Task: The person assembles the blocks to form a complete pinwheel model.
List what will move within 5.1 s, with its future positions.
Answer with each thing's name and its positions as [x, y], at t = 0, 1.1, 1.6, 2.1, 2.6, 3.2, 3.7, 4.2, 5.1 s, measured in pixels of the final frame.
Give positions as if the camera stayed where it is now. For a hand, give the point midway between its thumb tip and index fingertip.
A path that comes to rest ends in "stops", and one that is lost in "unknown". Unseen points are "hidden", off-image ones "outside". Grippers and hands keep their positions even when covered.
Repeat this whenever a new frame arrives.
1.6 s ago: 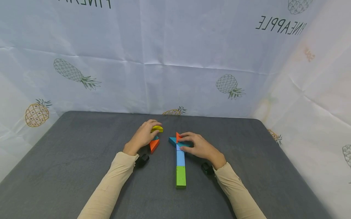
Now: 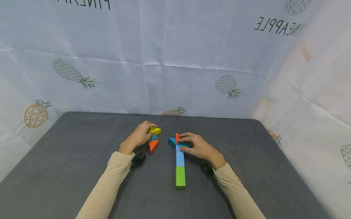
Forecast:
yellow triangular block: [155, 131] [156, 128] [158, 129] [161, 133] [164, 136] [165, 141] [166, 144] stops
left hand: [153, 131] [155, 129] [158, 130] [160, 135] [163, 138] [165, 142] [166, 145] [166, 146] [168, 143]

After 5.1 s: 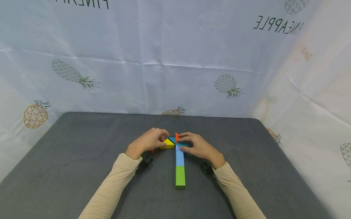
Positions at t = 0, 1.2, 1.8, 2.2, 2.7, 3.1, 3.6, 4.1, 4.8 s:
left hand: [168, 143] [168, 143] [168, 142] [166, 140] [162, 137] [158, 135] [158, 136] [158, 137] [160, 134]

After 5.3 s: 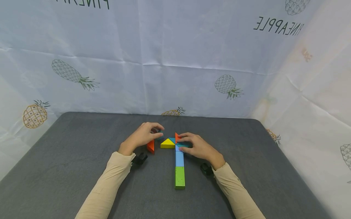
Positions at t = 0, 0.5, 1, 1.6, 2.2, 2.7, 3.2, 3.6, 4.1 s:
small teal triangular block: [159, 137] [162, 138] [165, 141] [166, 144] [167, 149] [167, 157] stops
left hand: [163, 133] [165, 134] [167, 138] [168, 141] [168, 147] [168, 155] stops

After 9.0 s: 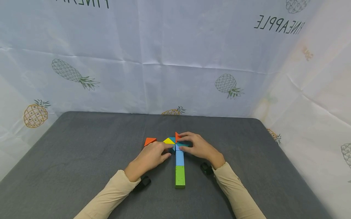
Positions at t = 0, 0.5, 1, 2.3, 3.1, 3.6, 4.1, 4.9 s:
left hand: [173, 153] [172, 153] [170, 154] [169, 153] [170, 151] [170, 151] [169, 150] [165, 145]

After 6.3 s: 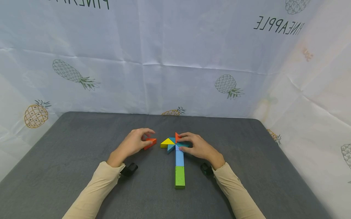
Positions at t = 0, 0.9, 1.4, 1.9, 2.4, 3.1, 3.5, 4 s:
orange triangular block: [151, 143] [151, 142] [151, 143] [152, 145] [153, 148] [154, 152] [156, 154] [156, 155]
left hand: [152, 140] [151, 144] [151, 145] [153, 147] [153, 151] [154, 154] [155, 157] [153, 158]

